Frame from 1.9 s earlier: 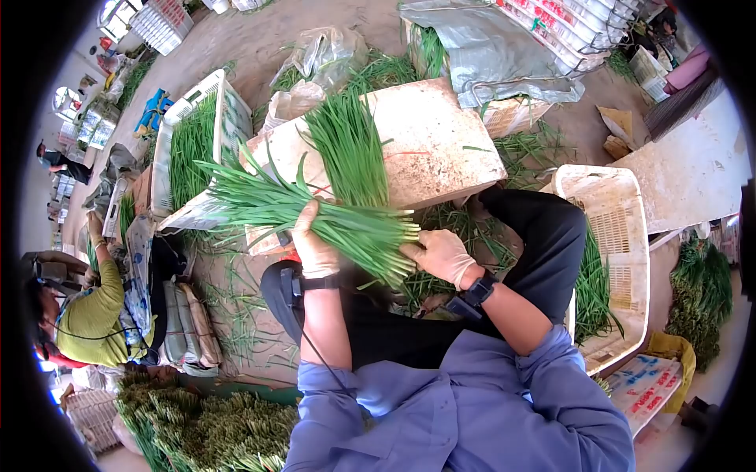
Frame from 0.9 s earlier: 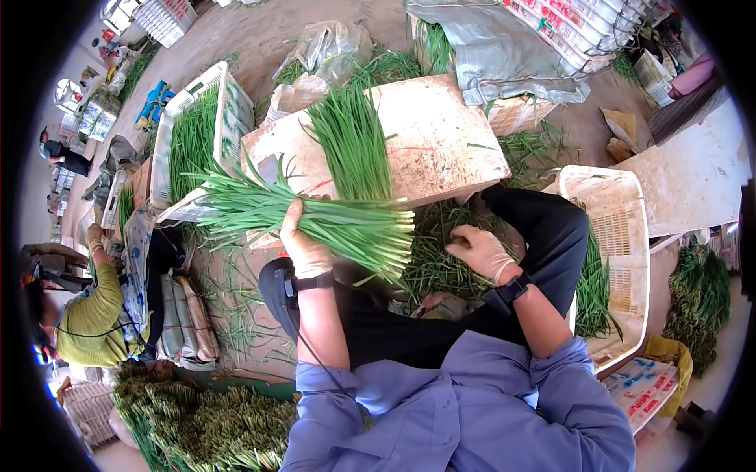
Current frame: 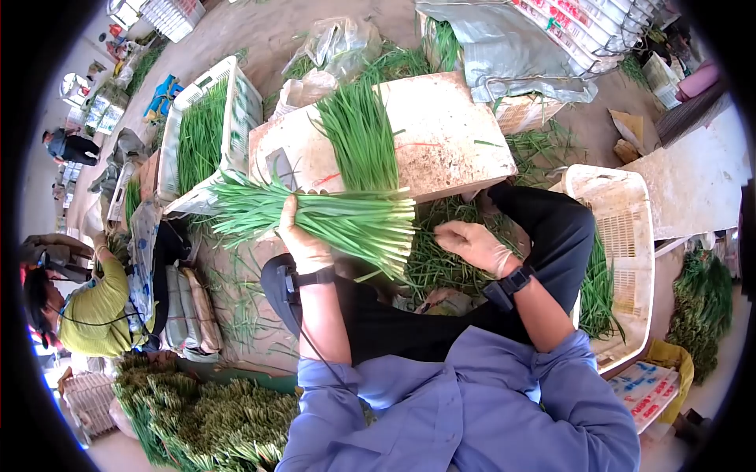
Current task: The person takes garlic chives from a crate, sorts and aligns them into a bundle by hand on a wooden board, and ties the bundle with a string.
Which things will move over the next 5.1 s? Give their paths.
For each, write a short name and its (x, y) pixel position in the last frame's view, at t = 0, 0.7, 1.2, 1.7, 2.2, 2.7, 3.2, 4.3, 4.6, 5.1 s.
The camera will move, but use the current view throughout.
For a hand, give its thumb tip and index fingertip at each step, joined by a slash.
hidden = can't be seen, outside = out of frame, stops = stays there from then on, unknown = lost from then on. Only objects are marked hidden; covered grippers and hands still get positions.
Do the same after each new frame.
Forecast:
left hand: (290, 197)/(298, 195) (281, 201)/(291, 197) (290, 193)/(296, 190) (285, 197)/(293, 193) (292, 196)/(302, 190) (280, 198)/(291, 192) (277, 199)/(285, 190) stops
right hand: (441, 242)/(438, 234) (467, 249)/(475, 243) (383, 265)/(384, 278) (473, 253)/(477, 258) (382, 258)/(362, 264) (413, 279)/(415, 268) (469, 270)/(472, 266) (427, 233)/(428, 243) (394, 260)/(386, 273) (421, 261)/(421, 233)

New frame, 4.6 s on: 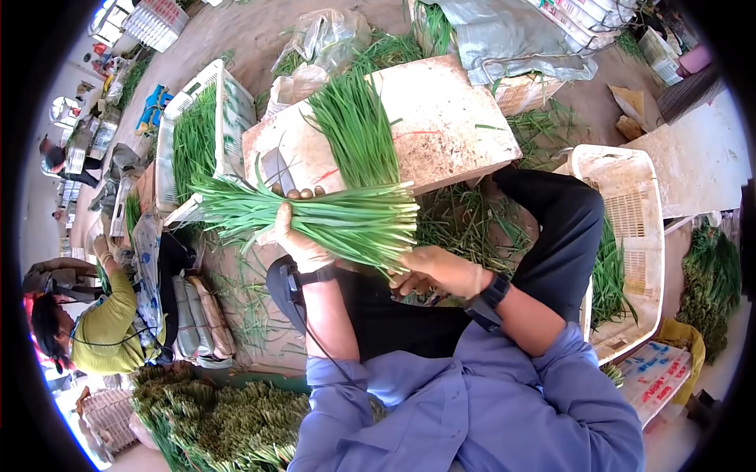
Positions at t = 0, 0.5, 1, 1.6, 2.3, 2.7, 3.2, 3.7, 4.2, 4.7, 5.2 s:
bunch of garlic chives: (313, 216) (309, 219) (329, 217) (327, 217) (335, 216) (333, 217) (326, 226) (327, 220) (368, 144) (394, 90) (500, 85)
left hand: (287, 206)/(278, 186) (291, 209)/(279, 189) (309, 201)/(302, 180) (310, 195)/(316, 192) (315, 194)/(324, 191) (310, 198)/(319, 191) (306, 222)/(297, 199) (308, 211)/(303, 182) (403, 174)/(387, 152) (450, 119)/(443, 103) (467, 103)/(434, 49)
right hand: (400, 259)/(393, 271) (428, 257)/(426, 226) (417, 238)/(409, 200) (444, 204)/(433, 197) (446, 250)/(439, 249) (441, 229)/(425, 222) (438, 247)/(436, 244) (487, 219)/(499, 208) (396, 239)/(401, 173) (430, 139)/(431, 95) (449, 125)/(444, 102)

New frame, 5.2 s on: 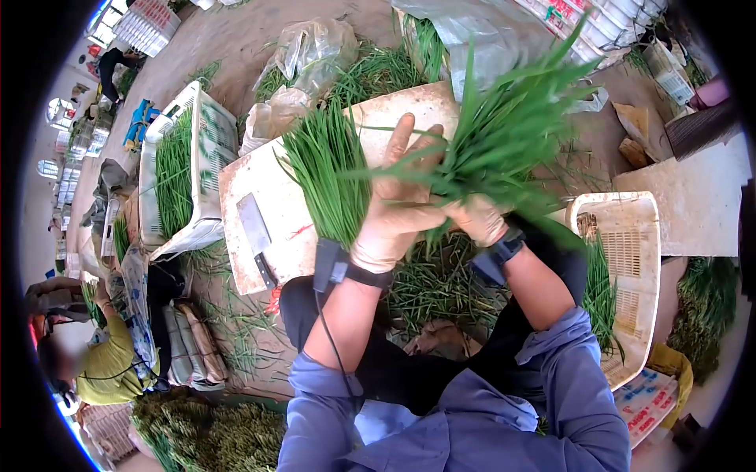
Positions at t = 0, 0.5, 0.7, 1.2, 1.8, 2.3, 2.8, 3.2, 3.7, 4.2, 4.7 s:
bunch of garlic chives: (496, 147) (475, 177) (447, 169) (406, 178) (414, 183) (414, 182) (414, 182) (413, 183) (415, 181) (423, 177) (406, 179)
left hand: (444, 213)/(410, 115) (424, 229)/(420, 205) (448, 260)/(434, 212) (428, 240)/(411, 213) (404, 232)/(415, 228) (424, 234)/(415, 220) (420, 237)/(409, 219) (422, 234)/(407, 214) (418, 232)/(407, 218) (408, 223)/(417, 223) (417, 230)/(407, 219)
right hand: (428, 201)/(425, 166) (464, 197)/(437, 167) (436, 184)/(421, 161) (427, 180)/(434, 178) (454, 217)/(464, 203) (447, 225)/(457, 214) (465, 205)/(476, 191) (444, 234)/(459, 225) (456, 215)/(454, 228) (545, 151)/(534, 156) (392, 238)/(384, 209)

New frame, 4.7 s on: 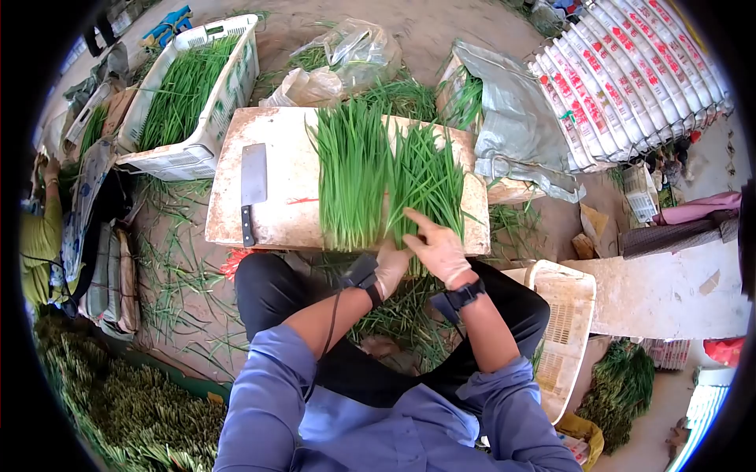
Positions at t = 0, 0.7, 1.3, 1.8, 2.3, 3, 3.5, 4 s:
left hand: (412, 242)/(402, 230) (415, 247)/(405, 230) (406, 246)/(402, 239) (434, 257)/(423, 255) (430, 260)/(433, 252) (424, 258)/(425, 259) (413, 248)/(418, 252) (417, 248)/(426, 249)
right hand: (408, 236)/(409, 209) (409, 224)/(423, 218) (427, 246)/(429, 224) (463, 242)/(469, 241) (451, 248)/(445, 241) (444, 250)/(442, 252) (505, 217)/(500, 228) (425, 244)/(443, 234)

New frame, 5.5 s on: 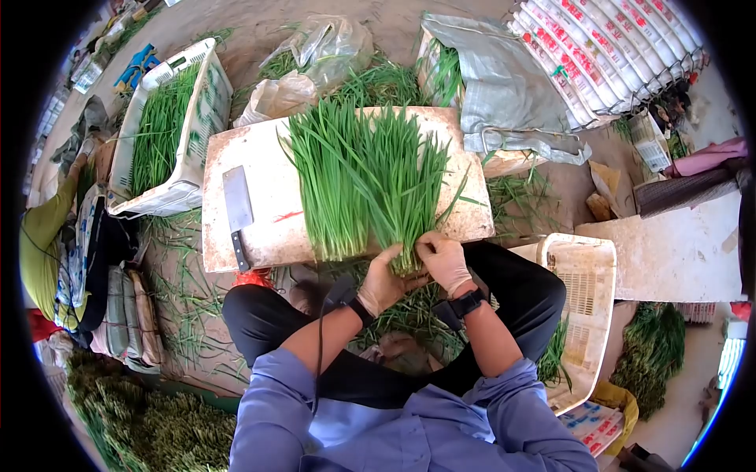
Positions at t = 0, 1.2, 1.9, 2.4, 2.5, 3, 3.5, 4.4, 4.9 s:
bunch of garlic chives: (404, 195) (407, 194) (406, 194) (407, 191) (405, 191) (406, 191) (416, 196) (435, 200) (450, 206)
left hand: (399, 244)/(414, 242) (417, 259)/(420, 251) (404, 254)/(416, 249) (415, 262)/(417, 256) (417, 262)/(418, 256) (416, 262)/(414, 258) (426, 270)/(421, 262) (446, 304)/(438, 268) (426, 256)/(426, 257)
right hand: (420, 245)/(421, 241) (425, 252)/(420, 248) (420, 255)/(417, 249) (440, 233)/(445, 233) (434, 224)/(440, 225) (515, 215)/(522, 214) (432, 250)/(426, 246) (437, 255)/(431, 250) (450, 257)/(444, 256)

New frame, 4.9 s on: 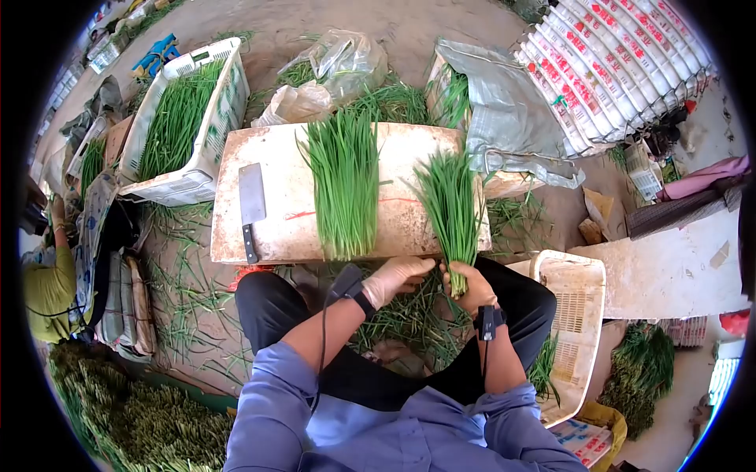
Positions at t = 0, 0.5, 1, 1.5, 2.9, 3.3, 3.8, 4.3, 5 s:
bunch of garlic chives: (454, 217) (424, 217) (478, 185) (502, 210) (439, 239) (436, 272) (381, 276) (374, 301) (360, 315)
left hand: (431, 259)/(428, 263) (440, 262)/(446, 243) (464, 231)/(453, 179) (477, 250)/(468, 191) (426, 239)/(433, 216) (422, 269)/(441, 264) (395, 282)/(402, 253) (390, 320)/(393, 281) (375, 327)/(374, 308)
right hand: (452, 264)/(445, 263) (417, 313)/(441, 276) (420, 239)/(422, 215) (436, 242)/(434, 225) (426, 292)/(413, 270) (446, 319)/(412, 314) (453, 304)/(405, 318) (393, 381)/(383, 346) (375, 321)/(383, 308)

